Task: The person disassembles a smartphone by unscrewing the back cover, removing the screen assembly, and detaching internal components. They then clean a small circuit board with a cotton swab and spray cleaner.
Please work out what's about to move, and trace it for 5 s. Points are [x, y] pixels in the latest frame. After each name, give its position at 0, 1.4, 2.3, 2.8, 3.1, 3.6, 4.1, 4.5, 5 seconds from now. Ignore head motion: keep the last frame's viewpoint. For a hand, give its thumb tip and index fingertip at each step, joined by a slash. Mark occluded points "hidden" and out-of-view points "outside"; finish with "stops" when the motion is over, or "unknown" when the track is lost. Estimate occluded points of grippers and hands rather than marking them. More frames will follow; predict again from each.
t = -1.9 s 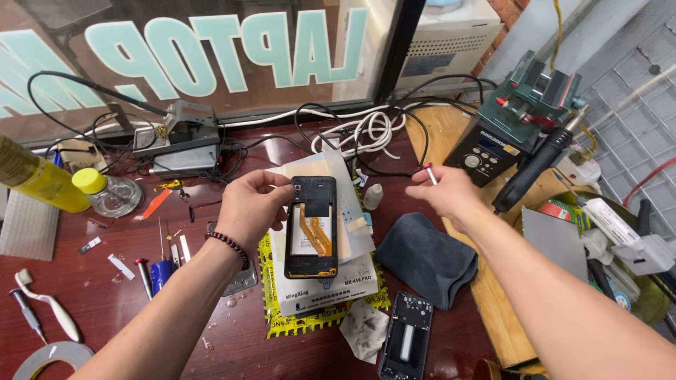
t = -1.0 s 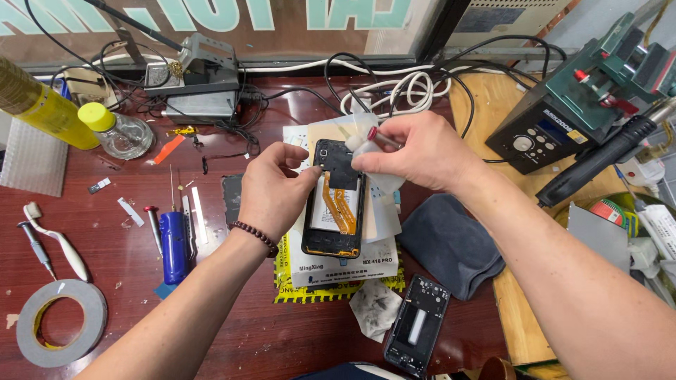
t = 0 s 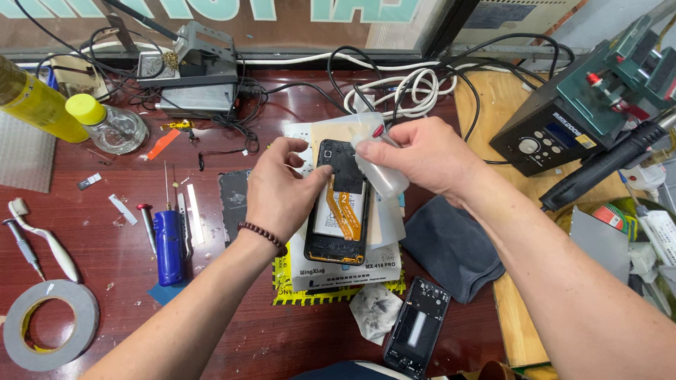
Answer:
opened smartphone with orange flex cables: [338, 202] [395, 232] [395, 232] [395, 232] [388, 226] [405, 208] [409, 196] [419, 187] [429, 185]
red-capped silver screwdriver: [387, 138] [503, 177] [486, 180] [482, 207] [452, 197] [462, 160] [456, 156] [486, 118] [498, 111]
small translucent squeeze bottle: [380, 169] [185, 176] stops
white toothbrush: [47, 237] [47, 237] [81, 330] outside [480, 254] [537, 172] [519, 144] [552, 98] [572, 89]
left hand: [328, 166]/[302, 145] [232, 248]/[223, 246] [103, 295]/[86, 303] [426, 270]/[426, 253] [399, 209]/[363, 178] [421, 187]/[392, 152] [427, 170]/[399, 138] [436, 159]/[404, 130] [446, 156]/[412, 129]
right hand: [360, 152]/[367, 160] [491, 180]/[481, 174] [458, 180]/[447, 182] [459, 202]/[429, 181] [443, 200]/[425, 179] [477, 171]/[442, 151] [478, 140]/[446, 130] [488, 124]/[464, 108] [501, 114]/[480, 99]

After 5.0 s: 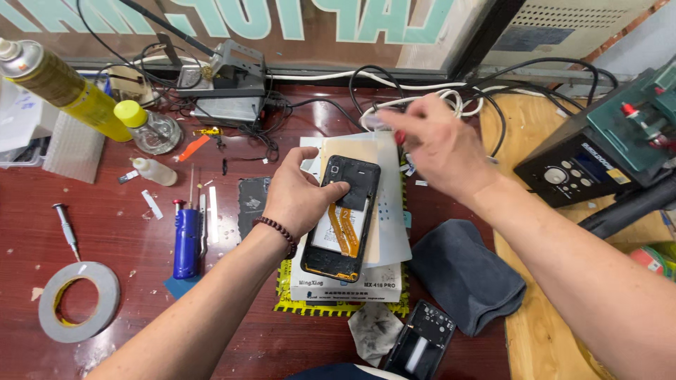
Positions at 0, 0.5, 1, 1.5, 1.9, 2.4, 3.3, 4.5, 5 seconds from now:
opened smartphone with orange flex cables: [341, 218] [351, 223] [347, 229] [327, 249] [327, 249] [327, 249] [320, 241] stops
red-capped silver screwdriver: [401, 139] [422, 134] [442, 140] [370, 129] [337, 167] [385, 164] [371, 167] [353, 166] [351, 163]
white toothbrush: [383, 121] [411, 115] [435, 124] [331, 171] [167, 207] [130, 296] [124, 261] stops
left hand: [347, 188]/[317, 153] [357, 192]/[328, 160] [351, 198]/[322, 164] [359, 193]/[371, 150] [193, 216]/[204, 205] [168, 226]/[160, 219] [327, 213]/[306, 161] stops
right hand: [408, 143]/[376, 124] [426, 145]/[394, 127] [447, 144]/[423, 124] [331, 122]/[310, 116] [322, 117]/[321, 152] [378, 147]/[398, 132] [367, 156]/[381, 137] [344, 155]/[362, 151] [351, 154]/[347, 142]

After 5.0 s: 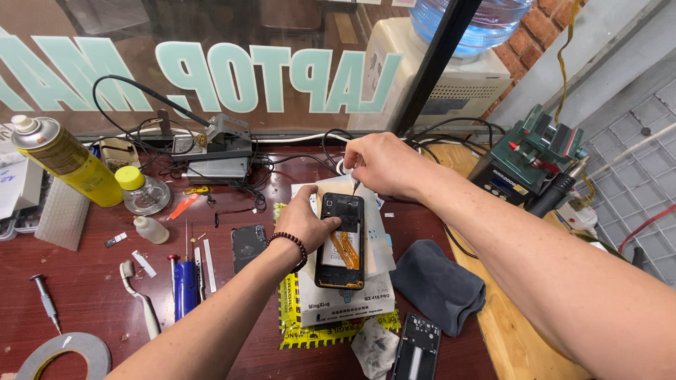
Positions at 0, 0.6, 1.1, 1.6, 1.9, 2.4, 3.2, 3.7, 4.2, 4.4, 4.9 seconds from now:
right hand: [358, 171]/[352, 164] [352, 170]/[346, 161] [359, 165]/[357, 162] [355, 175]/[340, 164] [351, 165]/[341, 161] [355, 174]/[345, 167] [360, 191]/[347, 182] [351, 199]/[340, 185] [350, 200]/[339, 183] [350, 197]/[340, 181] [368, 185]/[359, 187]

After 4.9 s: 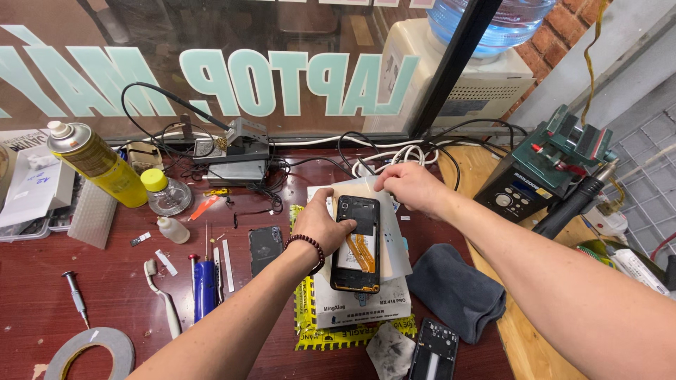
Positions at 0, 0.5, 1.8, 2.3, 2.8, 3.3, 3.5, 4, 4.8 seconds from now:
red-capped silver screwdriver: hidden hidden hidden hidden [376, 186] [352, 191] [341, 196] [400, 176] [433, 264]
left hand: [353, 226]/[330, 192] [352, 227]/[329, 192] [353, 226]/[330, 192] [352, 225]/[329, 191] [354, 226]/[330, 192] [336, 193]/[343, 188] [327, 198]/[333, 192] [308, 233]/[305, 217] [339, 234]/[331, 236]
right hand: [387, 187]/[378, 190] [368, 193]/[363, 190] [369, 196]/[360, 187] [367, 198]/[364, 189] [373, 197]/[361, 184] [345, 196]/[335, 175] [333, 200]/[324, 189] [387, 179]/[386, 172] [414, 241]/[419, 237]

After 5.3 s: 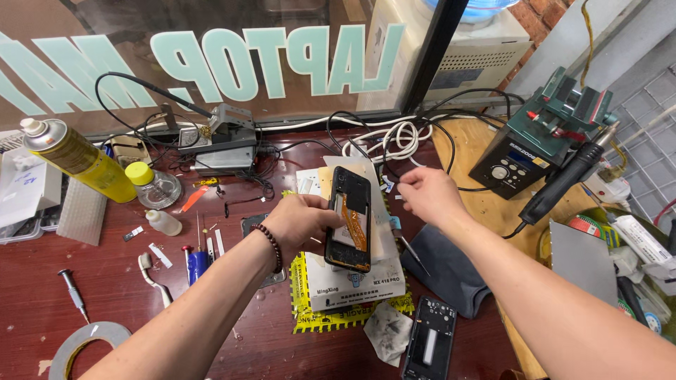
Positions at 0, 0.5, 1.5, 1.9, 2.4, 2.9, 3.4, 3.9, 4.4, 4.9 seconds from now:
opened smartphone with orange flex cables: [350, 218] [356, 202] [357, 200] [354, 198] [355, 192] [357, 192] [369, 189] [357, 190] [331, 194] [343, 200]
black plastic phone midframe: hidden hidden hidden hidden hidden hidden hidden [392, 190] [397, 191] [425, 195]
left hand: [342, 221]/[337, 219] [357, 203]/[354, 199] [354, 192]/[356, 179] [364, 203]/[341, 169] [367, 198]/[345, 160] [371, 203]/[347, 158] [358, 183]/[355, 169] [349, 179]/[361, 167] [309, 174]/[343, 177] [333, 195]/[346, 182]
right hand: [398, 188]/[401, 183] [337, 169]/[356, 143] [353, 160]/[345, 137] [370, 155]/[360, 133] [371, 148]/[364, 132] [392, 144]/[382, 138] [365, 169]/[357, 128] [374, 157]/[355, 149] [406, 161]/[397, 163] [441, 170]/[429, 174]

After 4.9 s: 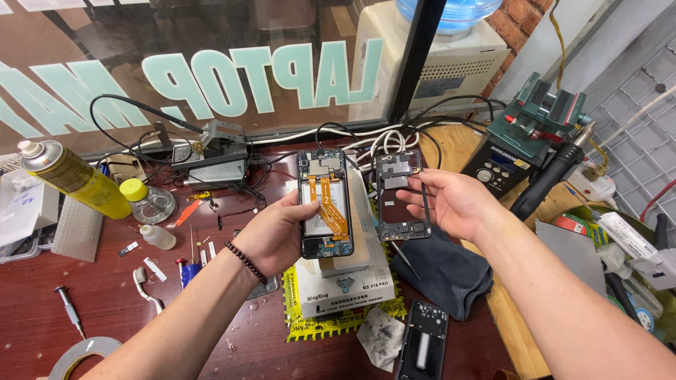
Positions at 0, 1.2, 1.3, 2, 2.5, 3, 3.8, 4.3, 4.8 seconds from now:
opened smartphone with orange flex cables: [324, 204] [333, 211] [333, 215] [339, 221] stops
black plastic phone midframe: [401, 195] [403, 192] [404, 192] [387, 185] [208, 215] [107, 309] stops
left hand: [318, 200]/[330, 188] [327, 211]/[335, 199] [329, 214]/[333, 202] [333, 225]/[311, 219] [201, 231]/[203, 229] [95, 316]/[94, 315] [316, 224]/[307, 207] [335, 231]/[318, 195] [324, 245]/[313, 208]
right hand: [422, 173]/[411, 178] [428, 172]/[417, 172] [429, 173]/[417, 173] [410, 168]/[399, 169] [256, 187]/[249, 185] [308, 178]/[301, 177] [353, 191]/[345, 172] [352, 200]/[339, 177] [356, 198]/[350, 183]

